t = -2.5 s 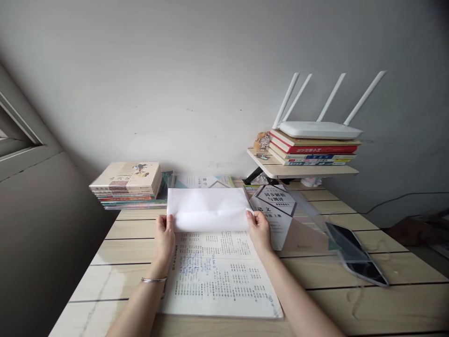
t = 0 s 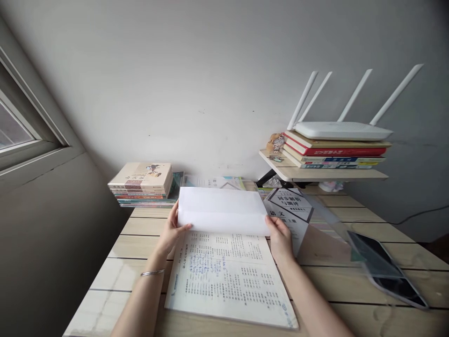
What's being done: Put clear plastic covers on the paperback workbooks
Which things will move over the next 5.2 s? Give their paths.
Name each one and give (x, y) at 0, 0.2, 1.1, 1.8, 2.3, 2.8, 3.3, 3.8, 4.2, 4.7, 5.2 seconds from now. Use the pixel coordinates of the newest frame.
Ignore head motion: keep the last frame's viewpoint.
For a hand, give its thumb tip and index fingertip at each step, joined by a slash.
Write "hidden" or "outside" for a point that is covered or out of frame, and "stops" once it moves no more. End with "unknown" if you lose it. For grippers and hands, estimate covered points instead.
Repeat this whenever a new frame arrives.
left hand: (192, 223)/(184, 202) (190, 220)/(178, 209) (188, 224)/(184, 225) (187, 218)/(184, 228) (188, 214)/(185, 224) stops
right hand: (266, 217)/(266, 223) (264, 218)/(265, 226) (266, 218)/(266, 223) (260, 220)/(263, 231) stops

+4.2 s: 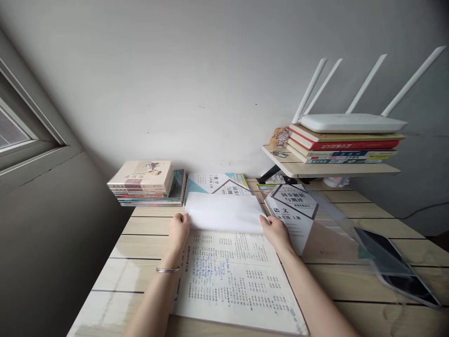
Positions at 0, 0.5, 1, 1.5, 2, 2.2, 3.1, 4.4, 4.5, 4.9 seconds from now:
tan and white workbook in clear plastic cover: (232, 256) (230, 253) (230, 253) (230, 249) (225, 243) (225, 243) (225, 241) (225, 236) stops
left hand: (186, 214)/(184, 224) (187, 213)/(184, 223) (187, 214)/(184, 222) (187, 214)/(185, 222) (187, 215)/(185, 223) (187, 215)/(185, 223) (185, 214)/(183, 210) (276, 272)/(272, 243) (278, 274)/(273, 244) (279, 276)/(272, 245)
right hand: (260, 217)/(265, 227) (263, 214)/(266, 225) (261, 215)/(262, 222) (217, 188)/(214, 190) (198, 189)/(200, 189) (198, 190)/(199, 190) (195, 184)/(196, 183) (242, 187)/(244, 187) (242, 186)/(244, 187) (242, 182)/(241, 184)

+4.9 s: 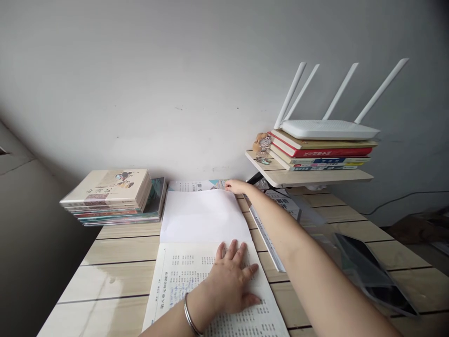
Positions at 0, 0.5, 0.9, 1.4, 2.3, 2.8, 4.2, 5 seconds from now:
tan and white workbook in clear plastic cover: (208, 255) (210, 253) (210, 250) (209, 252) (213, 258) (211, 264) (212, 307) (214, 302)
left hand: (267, 306)/(258, 265) (248, 273)/(243, 239) (248, 272)/(239, 235) (260, 271)/(252, 236) (225, 255)/(221, 229) (169, 231)/(166, 223) (158, 271)/(171, 270) (197, 249)/(191, 243)
right hand: (226, 190)/(226, 192) (225, 191)/(226, 192) (227, 187)/(228, 189) (225, 189)/(229, 191) (229, 204)/(237, 197) (229, 211)/(240, 207) (264, 277)/(257, 289) (264, 285)/(267, 271)

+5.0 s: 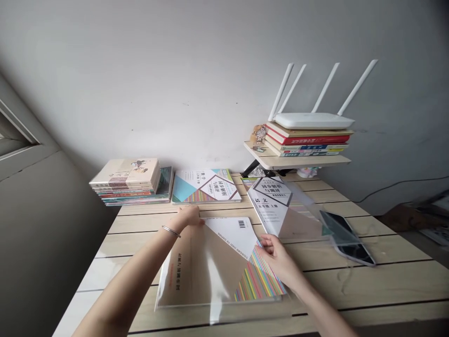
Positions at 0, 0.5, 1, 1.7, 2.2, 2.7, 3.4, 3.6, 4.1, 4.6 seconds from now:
tan and white workbook in clear plastic cover: (217, 260) (210, 227) (206, 216) (212, 220) (209, 219) (210, 221) (212, 221) (212, 221) (210, 215) (213, 223)
left hand: (203, 222)/(197, 218) (195, 197)/(195, 193) (208, 200)/(208, 189) (212, 203)/(209, 191) (213, 230)/(213, 213) (188, 245)/(187, 226) (195, 207)/(195, 195) (193, 203)/(194, 194) (185, 203)/(179, 198) (189, 221)/(181, 219)
right hand: (257, 246)/(260, 238) (243, 216)/(243, 220) (237, 207)/(235, 207) (248, 211)/(244, 207) (231, 223)/(226, 213) (234, 241)/(237, 222) (232, 206)/(237, 194) (242, 209)/(244, 199) (247, 219)/(245, 210) (234, 215)/(232, 207)

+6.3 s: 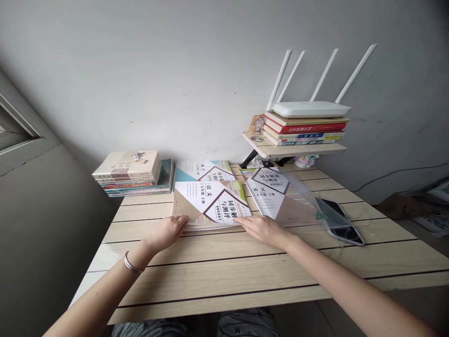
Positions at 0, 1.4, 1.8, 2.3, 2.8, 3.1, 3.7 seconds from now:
tan and white workbook in clear plastic cover: (211, 204) (210, 193) (211, 195) stops
left hand: (186, 225)/(189, 222) (178, 214)/(175, 207) (179, 216)/(173, 205) (178, 220)/(177, 211) (176, 236)/(178, 219) (176, 237)/(179, 219) (178, 239)/(179, 219)
right hand: (246, 226)/(233, 222) (227, 145)/(225, 143) (223, 153)/(219, 150) (248, 228)/(246, 228) (197, 254)/(191, 248) (180, 257)/(176, 252) (177, 253)/(179, 255)

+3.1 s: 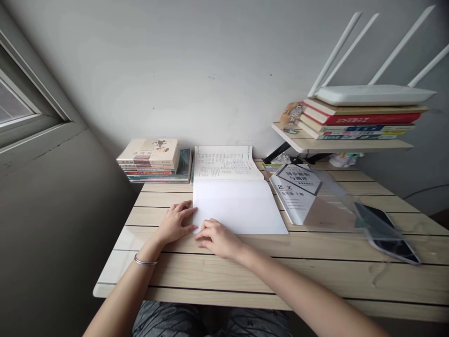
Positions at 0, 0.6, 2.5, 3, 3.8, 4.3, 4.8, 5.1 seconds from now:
thin clear adhesive backing strip: hidden hidden (385, 205) (369, 205) hidden hidden hidden hidden
left hand: (194, 226)/(197, 209) (196, 229)/(198, 210) (195, 228)/(196, 208) (195, 227)/(196, 208) (195, 227)/(197, 208) (193, 223)/(197, 214) (183, 237)/(198, 231) (190, 244)/(198, 236)
right hand: (199, 246)/(194, 242) (195, 242)/(197, 244) (367, 169)/(375, 174) (370, 175)/(358, 173) (291, 226)/(284, 218) (294, 228)/(280, 220) (278, 238)/(274, 234) (280, 237)/(273, 238)

